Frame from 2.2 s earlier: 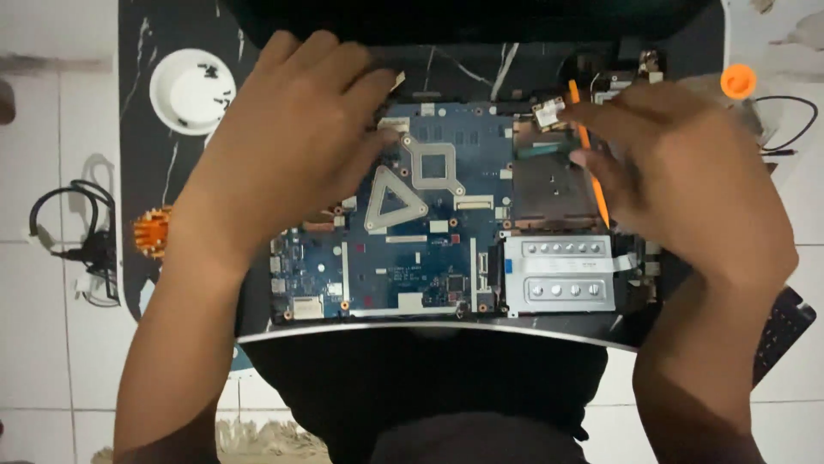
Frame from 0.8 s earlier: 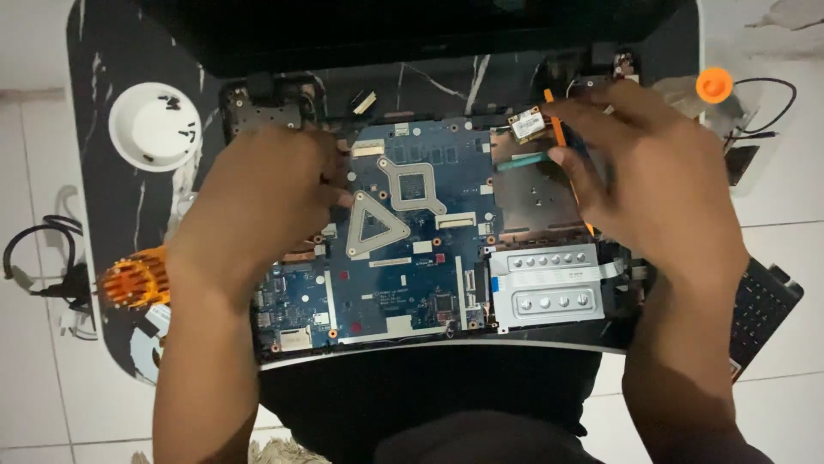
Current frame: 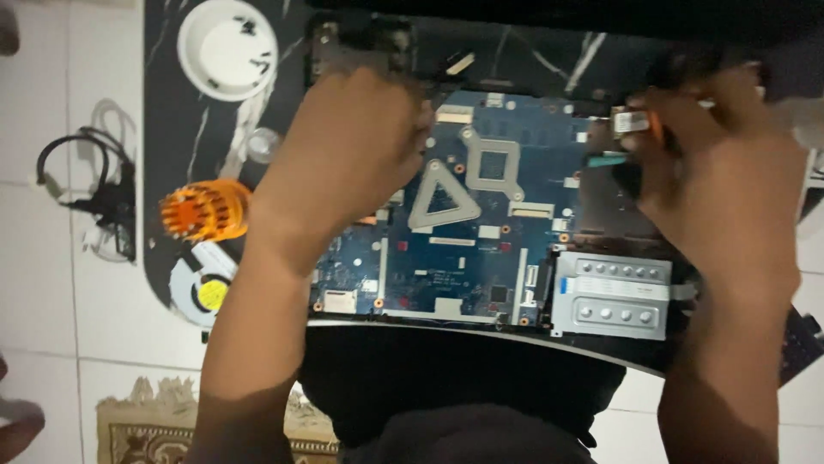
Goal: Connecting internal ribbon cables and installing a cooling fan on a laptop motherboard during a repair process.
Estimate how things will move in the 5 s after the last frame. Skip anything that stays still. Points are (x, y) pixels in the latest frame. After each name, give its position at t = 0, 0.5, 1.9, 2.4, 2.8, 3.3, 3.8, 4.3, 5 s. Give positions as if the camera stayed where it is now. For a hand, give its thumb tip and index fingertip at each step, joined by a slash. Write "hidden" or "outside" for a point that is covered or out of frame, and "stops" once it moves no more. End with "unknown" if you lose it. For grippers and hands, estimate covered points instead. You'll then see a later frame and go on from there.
small wireless card with white label: (630, 122) (608, 172) (617, 209) (629, 211) hidden hidden hidden hidden (615, 211)
thin white connector wire: hidden hidden (347, 206) (347, 202) (348, 199) (348, 196) (379, 199) (355, 197) (357, 195)
left hand: (408, 127)/(399, 151) (414, 118)/(395, 152) (300, 175)/(306, 174) (320, 182)/(315, 203) (338, 179)/(365, 169) (320, 283)/(301, 250) (346, 259)/(334, 237) (386, 260)/(343, 205) (407, 271)/(363, 215)
right hand: (646, 138)/(651, 97) (612, 197)/(614, 148) (616, 219)/(621, 193) (625, 216)/(632, 166) (483, 247)/(461, 206) (393, 198)/(381, 179) (432, 193)/(411, 188) (377, 197)/(375, 193) (690, 136)/(681, 127)

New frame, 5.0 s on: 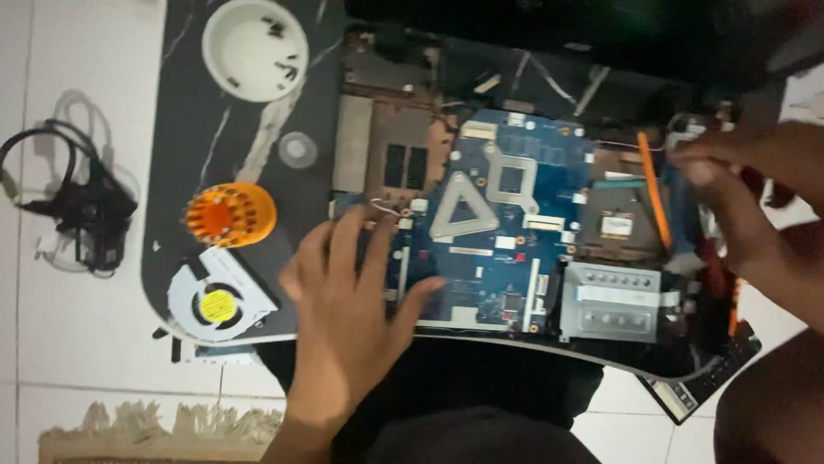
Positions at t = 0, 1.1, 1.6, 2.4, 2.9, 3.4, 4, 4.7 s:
orange and black screwdriver: (735, 307) (748, 291) (686, 273) (445, 206) (421, 172) (466, 229) (459, 170) (489, 276)
left hand: (439, 281)/(393, 225) (433, 267)/(393, 220) (411, 268)/(378, 237) (416, 261)/(375, 219) (424, 259)/(378, 212) (425, 260)/(375, 207) (427, 263)/(376, 215) (427, 259)/(373, 214)
right hand: (692, 162)/(681, 154) (745, 293)/(758, 280) (733, 293)/(739, 289) (479, 204)/(484, 179) (467, 172)/(470, 147) (499, 244)/(486, 232) (509, 163)/(511, 191) (516, 296)/(517, 287)

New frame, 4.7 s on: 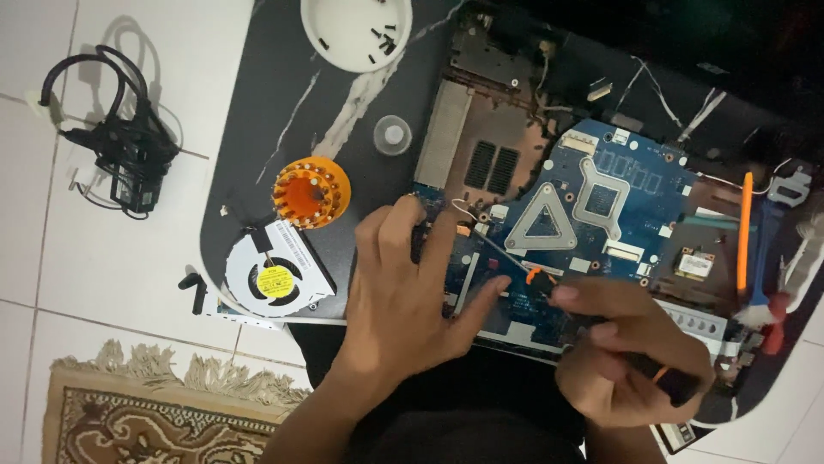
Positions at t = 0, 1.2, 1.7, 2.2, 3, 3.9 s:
orange and black screwdriver: (579, 309) (546, 313) (476, 316) (472, 321) (475, 318) (507, 318)
left hand: (502, 274)/(453, 216) (461, 257)/(432, 208) (456, 256)/(431, 207) (435, 235)/(454, 216) (441, 204)/(472, 214) (444, 261)/(483, 229)
right hand: (596, 332)/(601, 324) (559, 367)/(609, 372) (456, 366)/(463, 356) (457, 375)/(461, 379) (460, 368)/(465, 373) (510, 362)/(506, 372)

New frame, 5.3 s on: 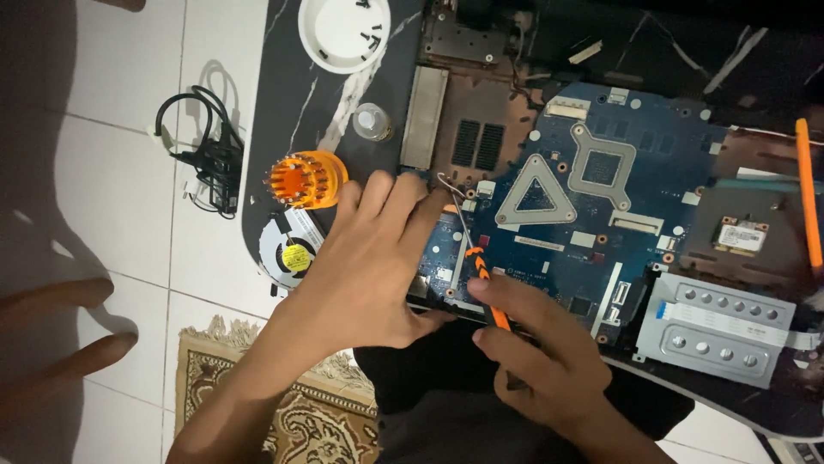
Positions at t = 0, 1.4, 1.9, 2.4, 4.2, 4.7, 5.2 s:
orange and black screwdriver: (487, 281) (475, 302) (479, 295) (483, 283) hidden hidden hidden
thin white connector wire: (449, 183) (457, 181) (473, 169) (468, 166) (455, 202) (446, 196) (446, 196)
left hand: (455, 319)/(446, 198) (411, 189)/(437, 189) (414, 182)/(449, 180) (440, 184)/(447, 183) (449, 208)/(467, 198) (394, 249)/(451, 225) (422, 247)/(424, 208)
right hand: (498, 329)/(484, 336) (472, 341)/(464, 351) (466, 338)/(463, 345) (483, 323)/(473, 334) unknown

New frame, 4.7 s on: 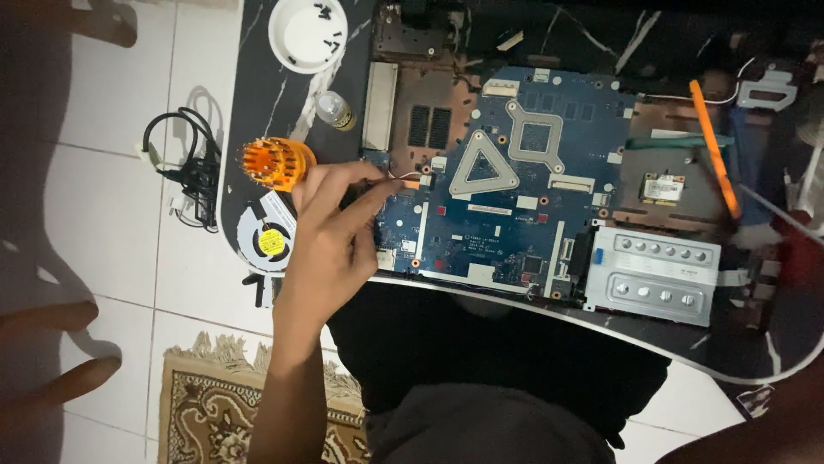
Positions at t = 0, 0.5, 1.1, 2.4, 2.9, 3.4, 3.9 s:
orange and black screwdriver: hidden hidden outside outside (818, 206) (805, 191) (802, 196)
left hand: (351, 213)/(398, 184) (371, 201)/(371, 167) (386, 190)/(373, 169) (385, 193)/(384, 185) (331, 224)/(340, 201) (377, 207)/(384, 186) (377, 205)/(381, 183)

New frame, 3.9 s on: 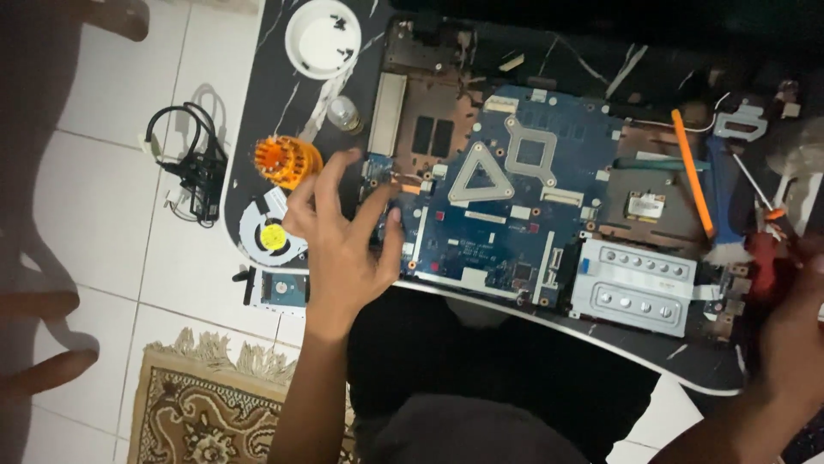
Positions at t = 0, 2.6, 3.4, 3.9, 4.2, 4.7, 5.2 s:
orange and black screwdriver: (783, 224) (813, 216) stops
silver laptop cooling fan: (270, 232) (270, 232) (440, 175) (579, 129) (578, 153) (591, 181) (605, 170)
left hand: (392, 208)/(396, 187) (309, 203)/(192, 154) (406, 252)/(392, 149) (625, 160)/(644, 58) (599, 134)/(618, 79) (595, 125)/(606, 92) (589, 113)/(603, 97)

